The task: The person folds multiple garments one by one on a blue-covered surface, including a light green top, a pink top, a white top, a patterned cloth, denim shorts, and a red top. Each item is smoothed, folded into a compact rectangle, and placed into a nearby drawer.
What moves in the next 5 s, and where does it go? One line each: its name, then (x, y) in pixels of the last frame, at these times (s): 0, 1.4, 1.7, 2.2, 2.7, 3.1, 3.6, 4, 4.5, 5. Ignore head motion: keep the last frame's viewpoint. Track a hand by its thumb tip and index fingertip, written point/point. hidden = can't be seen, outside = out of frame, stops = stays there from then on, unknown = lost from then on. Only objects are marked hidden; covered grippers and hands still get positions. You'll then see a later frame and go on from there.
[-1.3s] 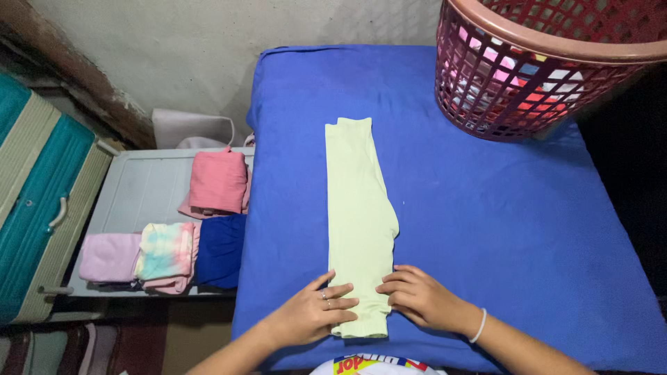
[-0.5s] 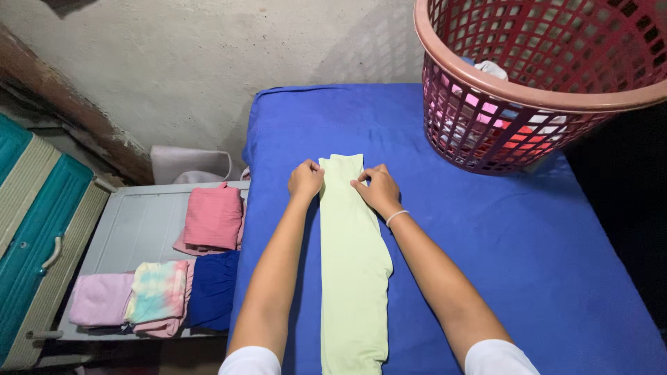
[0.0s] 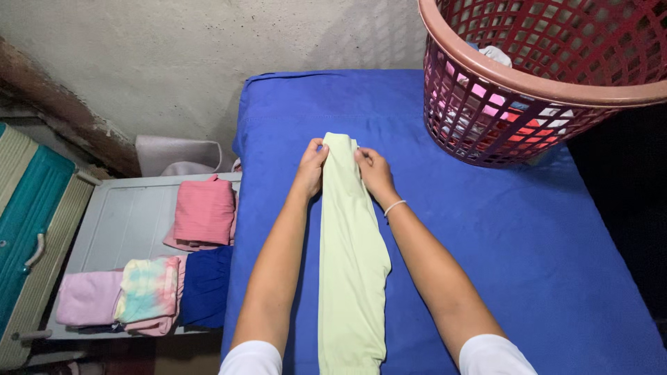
light green leggings: (352, 260) (365, 262) (358, 254) (345, 307) (347, 312) (351, 311) (351, 272) (353, 266) (233, 305) (98, 322)
left hand: (327, 146)/(328, 144) (348, 258)/(334, 252) outside/(361, 345) (288, 302)/(314, 288) (331, 348)/(334, 311) outside/(336, 346) (333, 271)/(324, 242) (317, 274)/(314, 249) (231, 312)/(242, 288) (80, 332)/(98, 318)
right hand: (356, 153)/(357, 152) (345, 156)/(350, 147) (347, 159)/(347, 142) (349, 302)/(341, 302) outside/(357, 365) outside/(357, 350) (371, 265)/(382, 228) (351, 284)/(340, 261) (265, 256)/(253, 262) (242, 298)/(233, 295)

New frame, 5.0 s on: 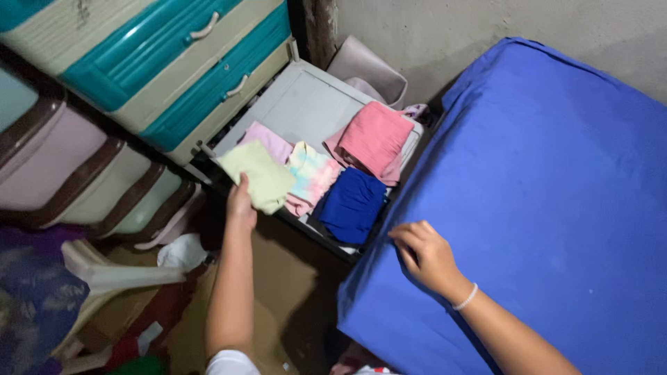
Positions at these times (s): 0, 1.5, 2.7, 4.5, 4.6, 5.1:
light green leggings: (258, 175) (264, 150) (267, 163) stops
left hand: (242, 172)/(252, 169) (283, 155)/(272, 136) (351, 174)/(343, 152) (593, 322)/(613, 246) (641, 356)/(661, 253) (617, 177)/(637, 174)
right hand: (399, 245)/(393, 237) (404, 241)/(398, 236) (423, 258)/(413, 239) unknown

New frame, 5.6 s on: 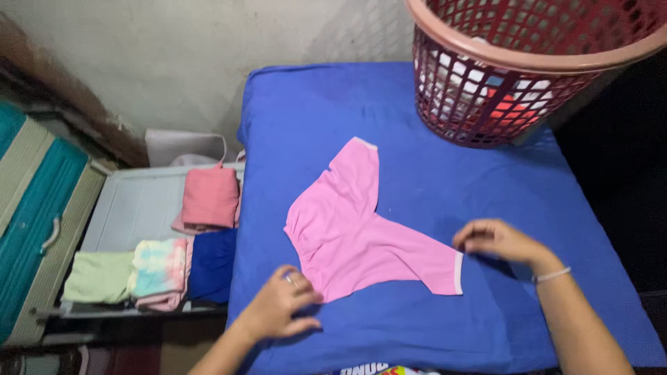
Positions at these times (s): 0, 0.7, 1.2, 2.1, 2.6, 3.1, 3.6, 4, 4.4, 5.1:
pink pants with white cuffs: (352, 231) (341, 209) (347, 218) (345, 181) (339, 178) (338, 163) (354, 151) (355, 204) (357, 205) (362, 204)
left hand: (313, 315)/(311, 296) (277, 186)/(269, 180) (295, 282)/(298, 265) (275, 180)/(273, 179) (274, 188)/(267, 182) (268, 183)/(261, 173) (260, 174)/(262, 167) (270, 229)/(270, 219) (291, 197)/(275, 202) (293, 193)/(286, 193)
right hand: (466, 239)/(462, 236) (388, 142)/(395, 126) (441, 297)/(428, 264) (399, 140)/(398, 128) (384, 134)/(380, 123) (427, 141)/(422, 139) (447, 165)/(447, 160) (426, 215)/(429, 210) (329, 217)/(329, 187) (327, 237)/(329, 199)

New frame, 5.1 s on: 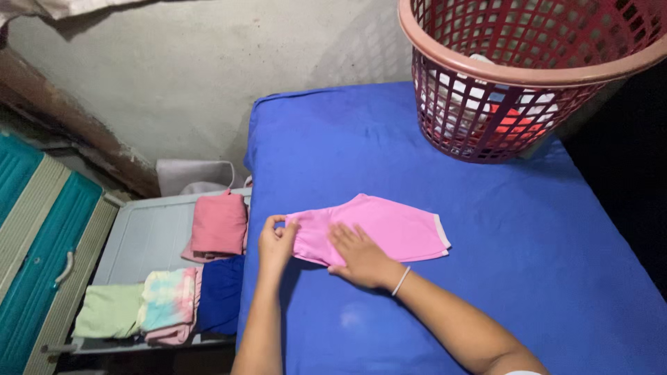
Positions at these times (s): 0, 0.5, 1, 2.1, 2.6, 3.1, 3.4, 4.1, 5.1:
pink pants with white cuffs: (367, 229) (381, 227) (382, 225) (388, 225) (401, 227) (358, 251) (220, 283) (105, 308) (110, 308)
left hand: (297, 223)/(290, 223) (335, 232)/(338, 213) (350, 252)/(352, 226) (338, 242)/(338, 222) (373, 254)/(376, 237) (336, 246)/(349, 236) (216, 292)/(208, 283) (100, 316)/(90, 318) (119, 313)/(88, 324)
right hand: (333, 266)/(333, 226) (326, 271)/(321, 234) (370, 265)/(363, 231) (396, 217)/(394, 190) (414, 225)/(430, 211) (382, 243)/(375, 224) (382, 249)/(375, 238) (372, 257)/(367, 253) (375, 255)/(370, 251)

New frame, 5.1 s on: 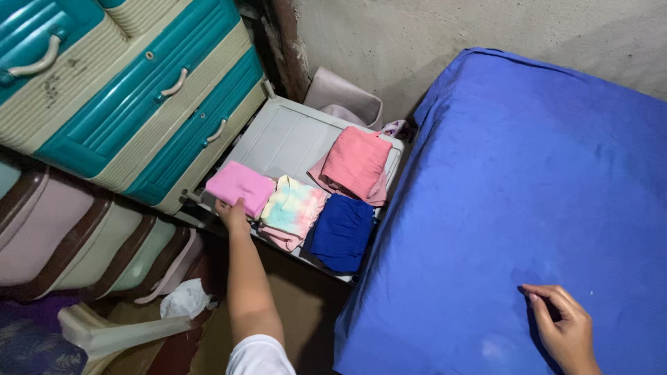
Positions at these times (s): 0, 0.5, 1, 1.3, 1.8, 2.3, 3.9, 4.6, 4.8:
white pants: hidden hidden hidden hidden hidden outside outside (527, 250) (527, 241)
white patterned cloth: hidden hidden hidden hidden hidden outside hidden (578, 215) (574, 215)
left hand: (241, 193)/(216, 188) (261, 188)/(247, 173) (268, 184)/(253, 172) (351, 172)/(339, 149) (617, 275)/(664, 236) outside outside (456, 202)/(462, 192) (451, 188)/(455, 176)
right hand: (532, 295)/(525, 286) (532, 293)/(525, 285) (521, 295)/(516, 288) (528, 294)/(522, 279) outside outside unknown

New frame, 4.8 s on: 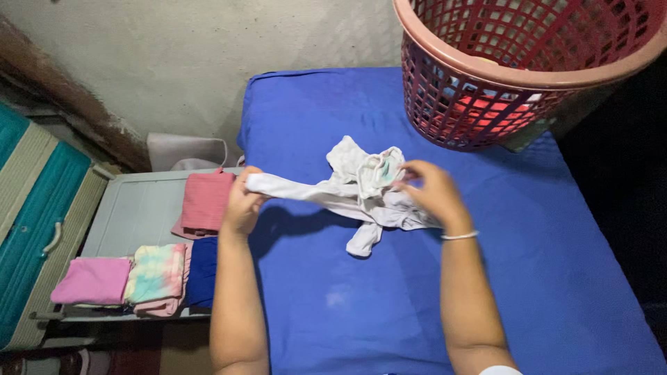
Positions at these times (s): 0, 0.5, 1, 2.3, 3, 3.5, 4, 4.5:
white pants: (344, 201) (270, 213) (296, 213) (352, 149) (359, 225) (353, 227) (354, 229) (359, 243)
white patterned cloth: (367, 167) (361, 184) (382, 160) (422, 179) stops
left hand: (264, 190)/(261, 179) (196, 182)/(187, 176) (329, 215)/(331, 201) (289, 47)/(269, 47) (291, 264)/(291, 252) (298, 248)/(297, 233) (323, 284)/(301, 251) (305, 287)/(310, 273)
right hand: (399, 189)/(402, 171) (392, 188)/(390, 183) (413, 182)/(421, 167) (481, 45)/(474, 26) (362, 315)/(354, 309) (350, 280)/(339, 266) (432, 205)/(427, 192) (434, 203)/(432, 196)

